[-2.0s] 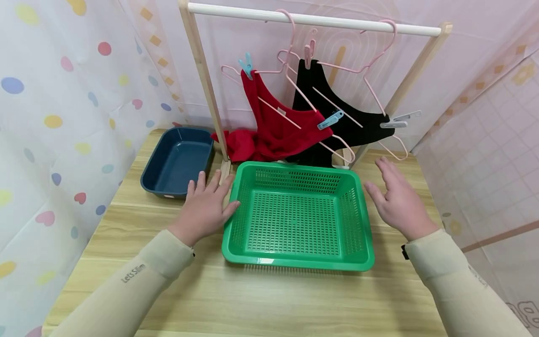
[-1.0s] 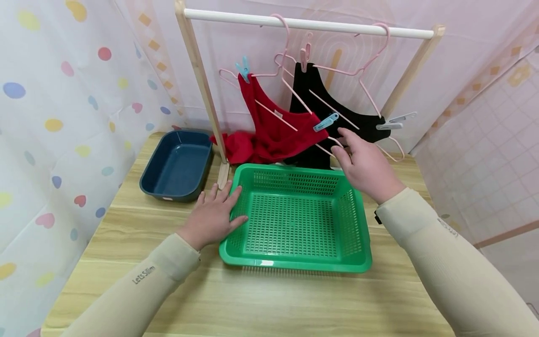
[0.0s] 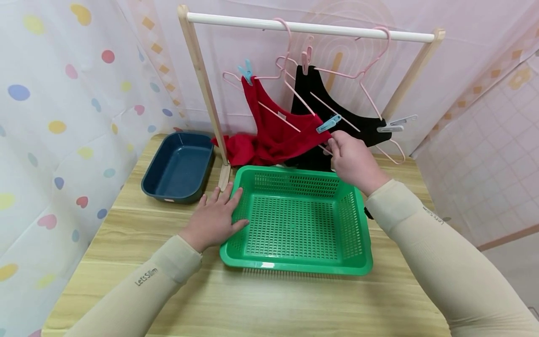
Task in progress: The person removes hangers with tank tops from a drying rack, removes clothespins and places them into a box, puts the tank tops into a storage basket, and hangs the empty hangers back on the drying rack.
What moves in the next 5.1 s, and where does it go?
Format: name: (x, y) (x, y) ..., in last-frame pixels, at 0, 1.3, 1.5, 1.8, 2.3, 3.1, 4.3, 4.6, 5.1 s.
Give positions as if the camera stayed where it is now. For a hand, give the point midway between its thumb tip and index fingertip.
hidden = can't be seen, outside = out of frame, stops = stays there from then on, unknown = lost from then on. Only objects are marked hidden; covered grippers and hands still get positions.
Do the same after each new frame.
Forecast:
pink wire hanger: (286, 89) (303, 78) (310, 78) (321, 85) (334, 103) (332, 136) (317, 163) (312, 173) (309, 181)
red tank top: (276, 136) (292, 127) (298, 129) (306, 134) (311, 146) (302, 164) (296, 175) (296, 179) (295, 181)
light blue clothespin: (247, 72) (264, 54) (270, 53) (278, 58) (286, 74) (280, 116) (271, 148) (268, 162) (270, 173)
light blue clothespin: (328, 124) (354, 120) (363, 123) (375, 130) (391, 151) (388, 177) (373, 190) (368, 196) (363, 202)
right hand: (314, 144) (337, 140) (345, 141) (355, 148) (368, 168) (367, 193) (359, 208) (355, 214) (352, 219)

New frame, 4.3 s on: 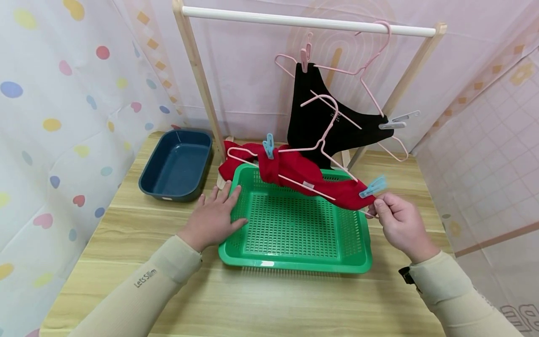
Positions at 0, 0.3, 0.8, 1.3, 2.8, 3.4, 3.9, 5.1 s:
pink wire hanger: (317, 161) (311, 171) (309, 180) (313, 183) (313, 191) (314, 196) stops
red tank top: (295, 173) (295, 177) (294, 180) (297, 182) stops
light blue clothespin: (269, 146) (267, 160) (268, 171) (271, 173) (270, 185) (270, 191) stops
light blue clothespin: (373, 188) (368, 195) (363, 200) (365, 203) (367, 210) (367, 213) stops
right hand: (359, 206) (355, 212) (351, 218) (352, 220) (353, 227) (355, 228) stops

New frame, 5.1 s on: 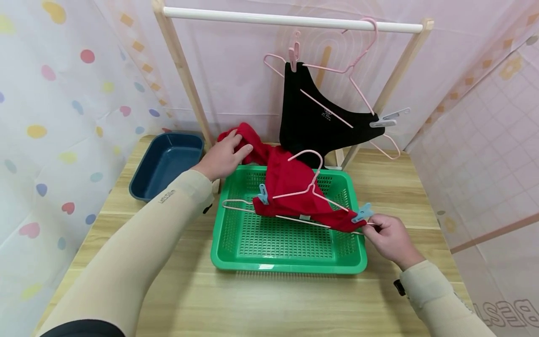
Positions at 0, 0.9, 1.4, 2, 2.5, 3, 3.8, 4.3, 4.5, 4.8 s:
red tank top: (291, 183) (289, 179) (288, 179) (289, 185) (284, 196) (282, 203) (282, 207) stops
left hand: (236, 141) (238, 125) (242, 126) (245, 140) (251, 155) (254, 170) (243, 166) (245, 171) stops

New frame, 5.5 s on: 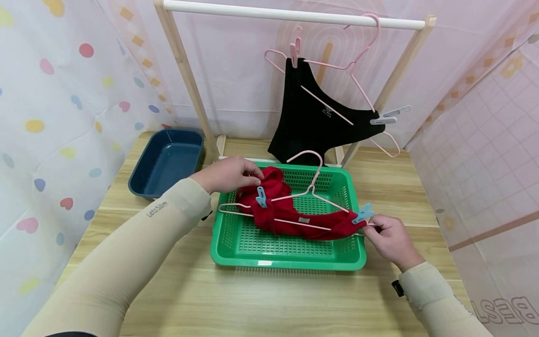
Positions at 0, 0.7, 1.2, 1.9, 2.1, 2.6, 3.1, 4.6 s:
pink wire hanger: (308, 199) (306, 199) (304, 195) (300, 192) (299, 192) (297, 192) stops
light blue clothespin: (261, 197) (260, 196) (258, 192) (256, 189) (254, 188) (251, 189) stops
light blue clothespin: (363, 214) (361, 214) (358, 210) (354, 207) (353, 207) (351, 204) (347, 198) (345, 198)
left hand: (249, 182) (247, 183) (245, 180) (244, 188) (242, 190) stops
right hand: (355, 230) (352, 230) (350, 227) (343, 222) (341, 220) (338, 215) (337, 208) (336, 208)

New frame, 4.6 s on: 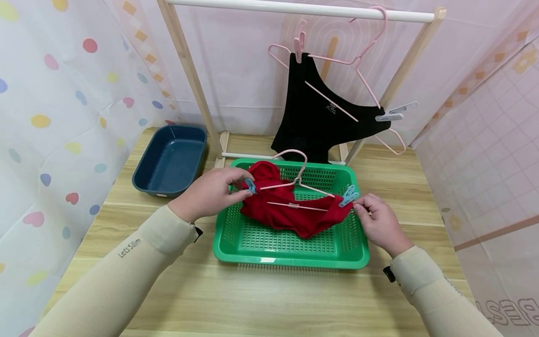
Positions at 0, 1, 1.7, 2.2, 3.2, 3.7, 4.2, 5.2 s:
light blue clothespin: (250, 186) (251, 188) (251, 188) (250, 188) (249, 187) (246, 183) (239, 176) (212, 162)
left hand: (241, 189) (240, 190) (239, 190) (238, 188) (236, 187) (233, 184) (227, 179) (204, 161)

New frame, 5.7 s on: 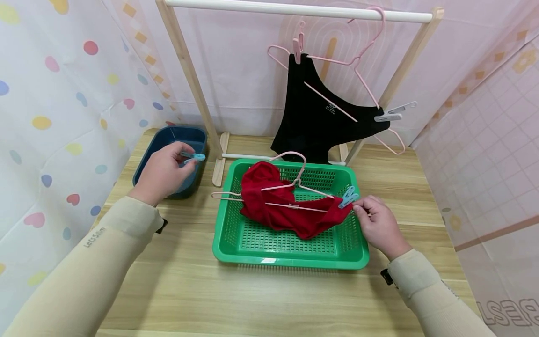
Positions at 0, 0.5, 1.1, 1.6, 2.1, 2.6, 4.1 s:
light blue clothespin: (195, 156) (181, 157) (177, 163) (181, 171) (184, 175) (184, 178) (180, 185)
left hand: (184, 158) (169, 158) (164, 166) (168, 174) (170, 178) (170, 179) (170, 184)

